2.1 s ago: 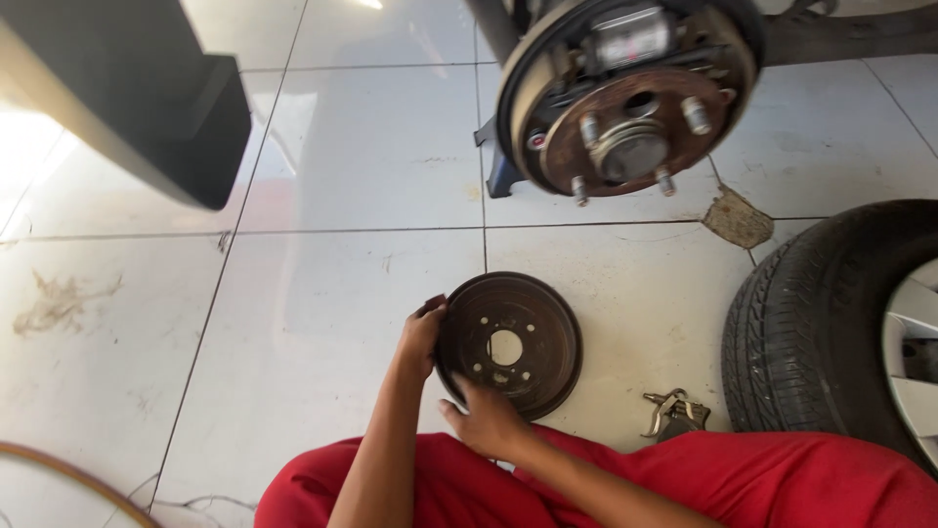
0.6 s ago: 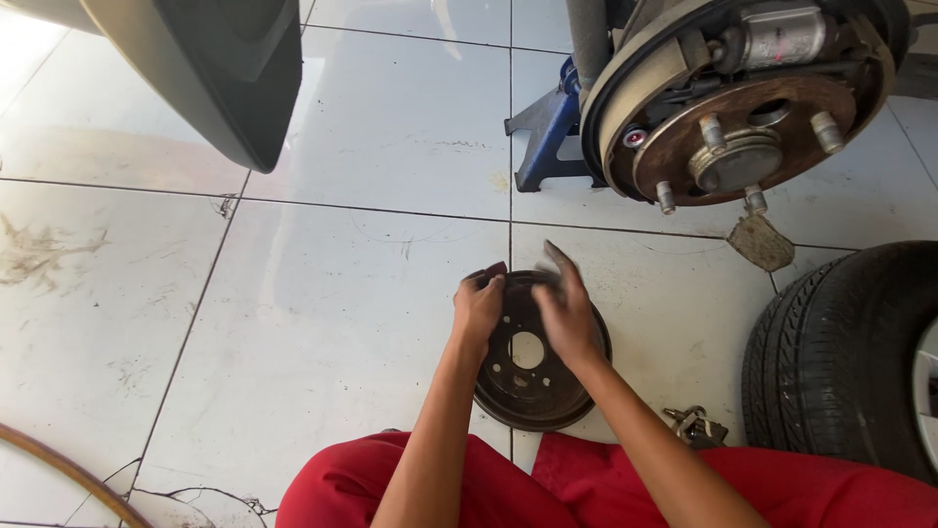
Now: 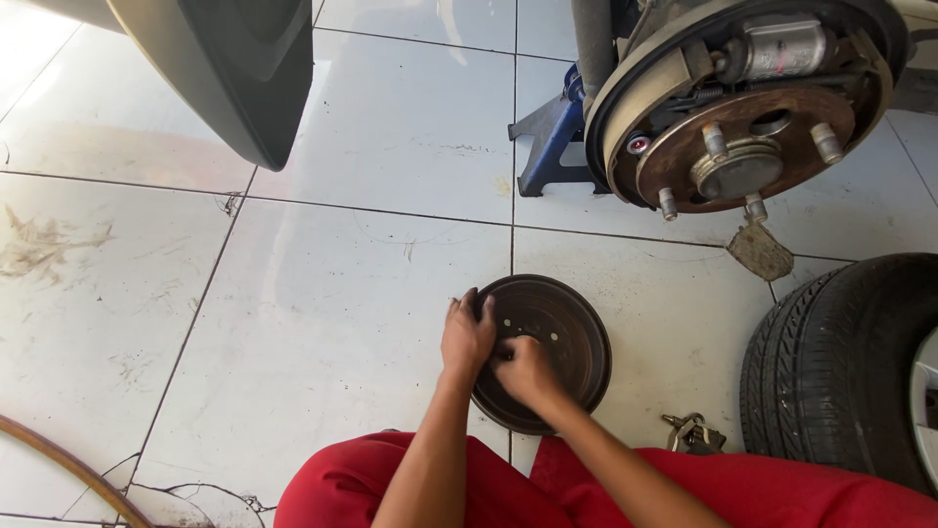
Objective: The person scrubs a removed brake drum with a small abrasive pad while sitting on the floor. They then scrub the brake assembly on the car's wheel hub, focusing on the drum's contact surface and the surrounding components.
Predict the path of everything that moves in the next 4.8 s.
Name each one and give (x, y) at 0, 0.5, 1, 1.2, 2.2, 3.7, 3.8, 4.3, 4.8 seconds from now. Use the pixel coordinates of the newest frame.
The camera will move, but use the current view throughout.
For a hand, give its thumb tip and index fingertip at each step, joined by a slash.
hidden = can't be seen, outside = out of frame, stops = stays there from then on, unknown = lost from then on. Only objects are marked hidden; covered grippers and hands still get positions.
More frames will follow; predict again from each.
small dark abrasive pad: (503, 352) (477, 374) (592, 365) (589, 330) (565, 308) (622, 377) (634, 426) (625, 424) (636, 402)
left hand: (485, 293)/(469, 288) (484, 298)/(480, 287) (492, 307)/(489, 296) (492, 310)/(489, 298) (483, 303)/(479, 303) (505, 309)/(499, 296) stops
right hand: (497, 360)/(497, 344) (464, 382)/(472, 383) (571, 430)/(603, 401) (612, 374)/(608, 351) (569, 298)/(548, 294) (622, 405)/(615, 350) (640, 430)/(632, 372) (625, 437)/(642, 391) (639, 431)/(649, 402)

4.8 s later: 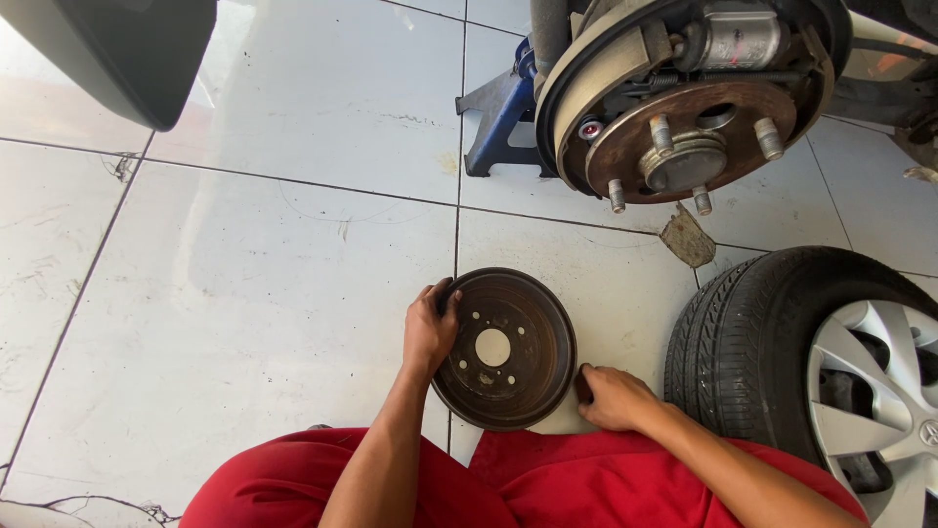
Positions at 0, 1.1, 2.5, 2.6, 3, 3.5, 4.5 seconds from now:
small dark abrasive pad: (582, 387) (556, 295) (539, 392) (486, 409) (487, 405) (489, 400) (578, 357)
left hand: (457, 291)/(447, 280) (459, 286)/(449, 274) (459, 290)/(449, 277) (459, 291)/(449, 280) (420, 286)/(446, 290) (444, 295)/(435, 275) (469, 289)/(462, 278)
right hand: (584, 415)/(593, 387) (570, 322)/(567, 319) (536, 449)/(527, 413) (487, 444)/(489, 417) (487, 266)/(480, 281) (482, 386)/(519, 419) (609, 399)/(579, 360)

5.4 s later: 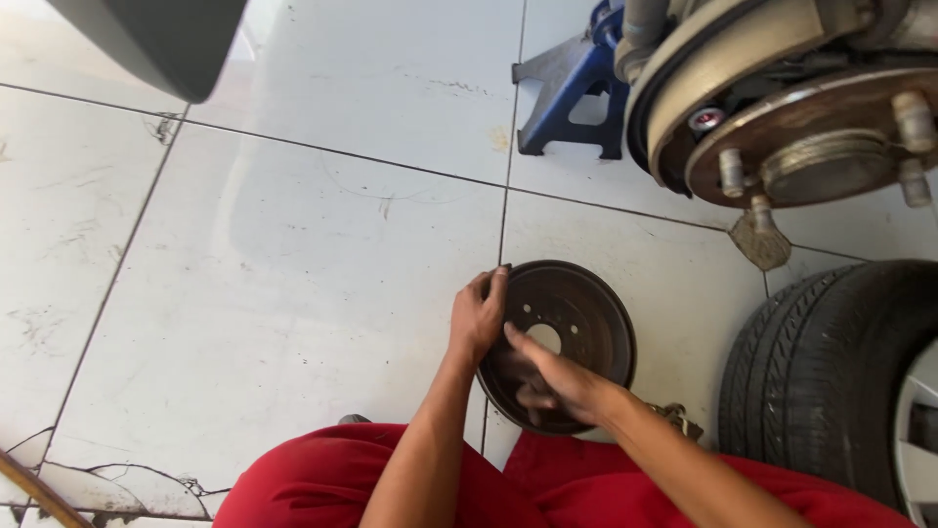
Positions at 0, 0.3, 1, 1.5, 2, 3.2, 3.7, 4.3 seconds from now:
round rusty brake drum: (555, 346) (557, 350) (563, 349) (559, 345) (560, 345) (569, 352) stops
small dark abrasive pad: (528, 384) (610, 380) (507, 374) (535, 387) (585, 404) (558, 292) (560, 295) (523, 359)
left hand: (498, 272)/(506, 270) (518, 282)/(508, 270) (521, 282)/(511, 270) (520, 279)/(510, 266) (522, 281)/(513, 265) (530, 286)/(522, 271) (533, 289)/(525, 272) (517, 274)/(517, 276)
right hand: (520, 329)/(509, 351) (583, 393)/(606, 358) (513, 365)/(545, 408) (536, 364)/(558, 409) (569, 396)/(628, 434) (604, 315)/(583, 291) (602, 316)/(582, 292) (540, 321)/(534, 338)

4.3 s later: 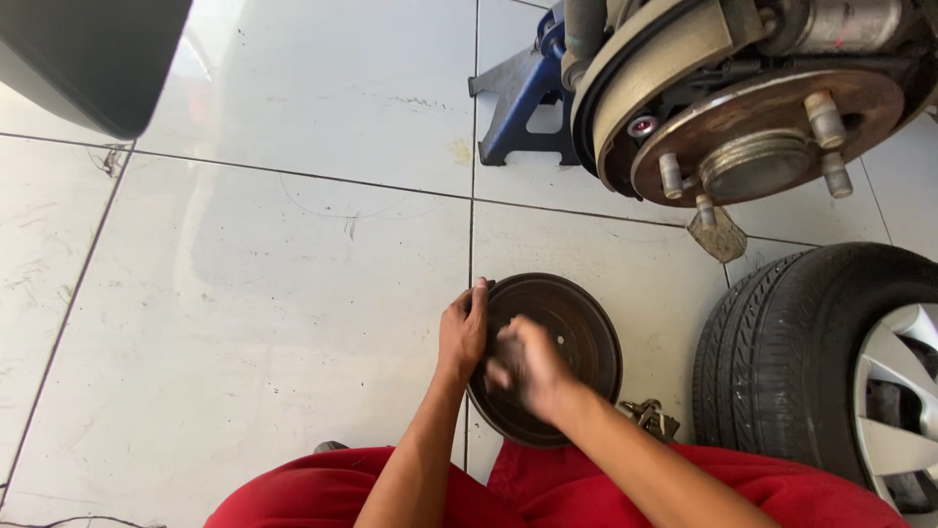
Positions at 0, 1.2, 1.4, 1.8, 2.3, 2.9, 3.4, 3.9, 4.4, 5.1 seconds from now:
round rusty brake drum: (542, 359) (549, 351) (545, 346) (545, 363) (531, 347) (543, 351) (557, 353) (548, 338) (528, 357) (528, 357)
small dark abrasive pad: (497, 368) (543, 288) (602, 329) (504, 373) (509, 392) (594, 397) (577, 326) (513, 304) (604, 283) (894, 83)
left hand: (486, 283)/(487, 284) (501, 291)/(487, 281) (499, 288)/(489, 281) (487, 287)/(493, 288) (490, 285)/(480, 277) (502, 286)/(488, 275) (532, 290)/(513, 273) (524, 426)/(546, 402) (454, 425)/(446, 406) outside
right hand: (511, 328)/(506, 345) (570, 311)/(551, 288) (593, 357)/(588, 322) (508, 338)/(504, 358) (519, 380)/(528, 414) (606, 422)/(590, 391) (572, 313)/(562, 318) (513, 325)/(513, 287) (602, 284)/(605, 279) (845, 98)/(908, 57)

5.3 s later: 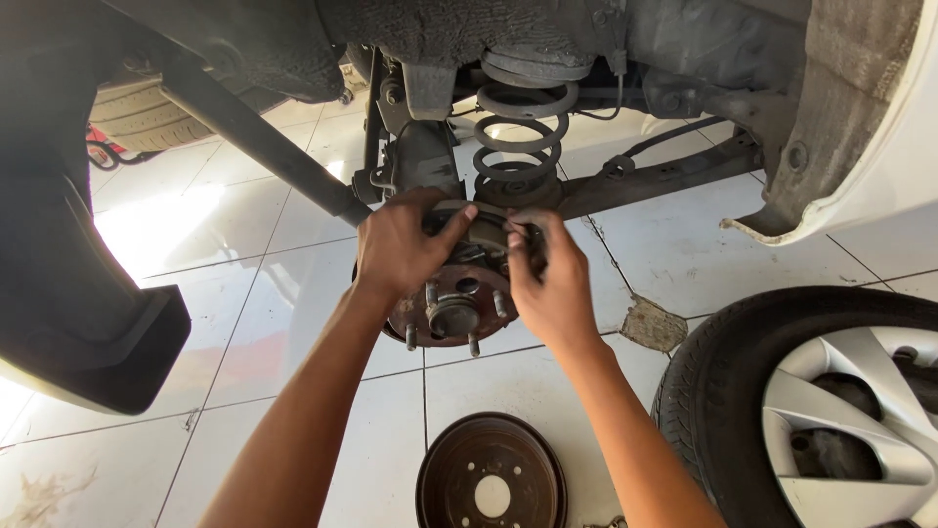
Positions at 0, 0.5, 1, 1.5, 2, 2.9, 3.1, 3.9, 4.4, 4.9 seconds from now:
small dark abrasive pad: (529, 241) (487, 262) (473, 262) (479, 256) (503, 267) (490, 264) (514, 270) (493, 255) (512, 273) (507, 274)
left hand: (472, 213)/(447, 201) (448, 217)/(451, 204) (451, 215)/(445, 202) (459, 228)/(446, 213) stops
right hand: (512, 241)/(515, 223) (481, 265)/(488, 241) (458, 275)/(456, 244) (455, 265)/(484, 235) (486, 265)/(495, 242) (474, 264)/(487, 245) (493, 261)/(499, 242) (480, 261)/(486, 237) (488, 265)/(504, 249) (481, 266)/(500, 243)

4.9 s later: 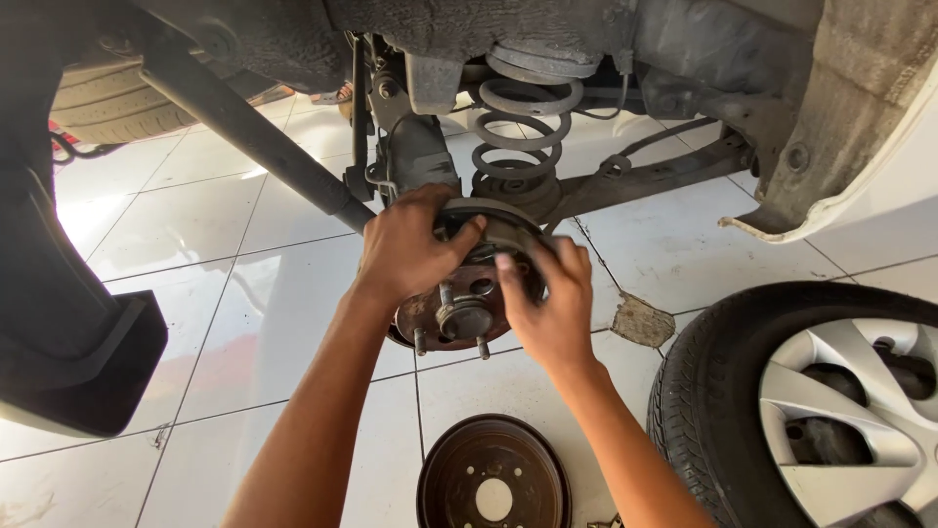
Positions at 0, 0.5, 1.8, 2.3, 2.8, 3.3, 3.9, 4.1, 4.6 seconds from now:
small dark abrasive pad: (528, 271) (497, 250) (524, 340) (547, 337) (557, 337) (558, 295) (510, 254) (516, 263) (487, 254)
left hand: (480, 223)/(455, 197) (486, 218)/(457, 202) (506, 240)/(457, 215) (506, 240)/(449, 218) (514, 235)/(453, 205) (515, 245)/(451, 206) (461, 198)/(451, 204) stops
right hand: (501, 264)/(519, 239) (482, 250)/(494, 228) (526, 334)/(514, 321) (545, 325)/(538, 312) (550, 320)/(548, 305) (548, 287)/(548, 276) (488, 256)/(501, 238) (491, 257)/(506, 239) (467, 259)/(484, 232)

